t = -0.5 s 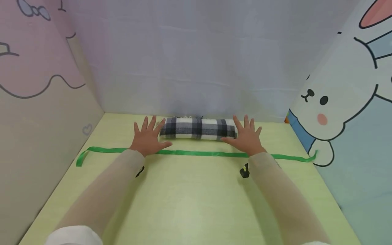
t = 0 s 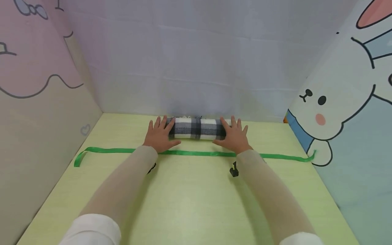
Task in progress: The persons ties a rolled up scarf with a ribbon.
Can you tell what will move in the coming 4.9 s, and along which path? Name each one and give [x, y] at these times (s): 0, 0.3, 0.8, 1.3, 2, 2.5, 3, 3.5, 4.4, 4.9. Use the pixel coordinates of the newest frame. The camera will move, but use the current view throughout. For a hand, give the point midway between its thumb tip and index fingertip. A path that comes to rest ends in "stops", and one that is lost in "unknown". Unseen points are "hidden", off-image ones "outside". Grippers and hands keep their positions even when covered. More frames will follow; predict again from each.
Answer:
rolled plaid scarf: [197, 129] [197, 129] [196, 129] [195, 131] [196, 132] [195, 132] [196, 125] [199, 122] [202, 115] [202, 117]
left hand: [176, 130] [178, 129] [179, 128] [176, 130] [173, 129] [172, 128] [170, 123] [171, 119] [173, 110] [174, 106]
right hand: [216, 129] [213, 129] [214, 131] [216, 132] [218, 134] [218, 133] [221, 127] [226, 124] [235, 122] [231, 130]

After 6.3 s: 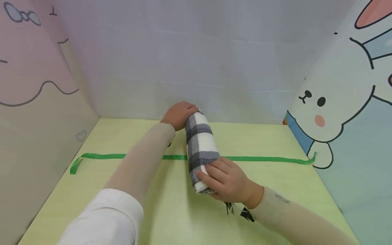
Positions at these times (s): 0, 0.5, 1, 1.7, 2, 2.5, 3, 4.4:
rolled plaid scarf: [201, 148] [199, 156] [199, 159] [200, 161] [198, 162] stops
left hand: [193, 115] [196, 121] [198, 124] [198, 130] [195, 131] [191, 132] [182, 142] [157, 154]
right hand: [198, 180] [190, 190] [189, 193] [188, 196] [188, 200] [192, 176] [195, 173] [229, 158]

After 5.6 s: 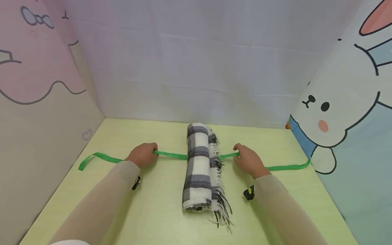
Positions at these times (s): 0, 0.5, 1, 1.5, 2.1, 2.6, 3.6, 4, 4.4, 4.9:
left hand: [156, 155] [156, 152] [156, 157] [158, 146] [159, 143] [155, 152] [164, 145] [161, 144] [161, 140] [164, 136]
right hand: [234, 153] [235, 154] [230, 150] [230, 146] [230, 147] [227, 150] [221, 148] [235, 142] [241, 139] [240, 132]

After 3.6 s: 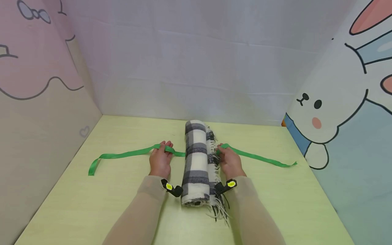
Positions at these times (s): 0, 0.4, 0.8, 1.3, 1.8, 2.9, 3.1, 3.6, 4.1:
green ribbon: [182, 154] [183, 154] [182, 152] [182, 152] [182, 154] [199, 138] [201, 136] [198, 142] [202, 141]
left hand: [162, 142] [159, 141] [160, 137] [163, 133] [172, 133] [198, 140] [199, 140] [200, 136] [200, 136]
right hand: [219, 145] [232, 139] [238, 136] [237, 129] [229, 129] [203, 133] [201, 134] [198, 137] [202, 134]

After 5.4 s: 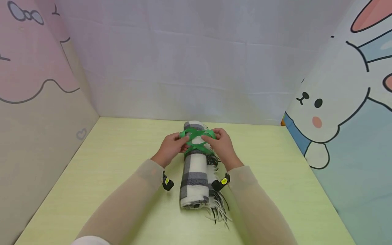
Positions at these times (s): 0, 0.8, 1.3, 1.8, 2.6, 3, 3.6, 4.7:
left hand: [188, 140] [176, 134] [180, 130] [160, 138] [138, 144] [132, 144] [125, 144] [118, 137]
right hand: [206, 133] [218, 133] [217, 132] [232, 136] [249, 141] [251, 139] [256, 144] [263, 140]

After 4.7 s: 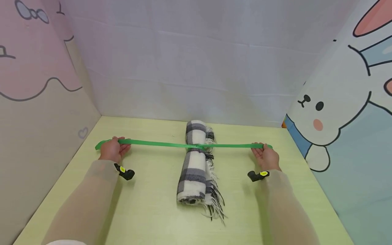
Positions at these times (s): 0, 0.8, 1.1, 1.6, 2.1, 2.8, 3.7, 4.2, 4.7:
left hand: [119, 136] [123, 141] [116, 144] [108, 148] [108, 149] [119, 142] [177, 170] [180, 173] [175, 160]
right hand: [263, 142] [259, 148] [260, 150] [265, 155] [274, 161] [253, 153] [206, 155] [202, 157] [212, 149]

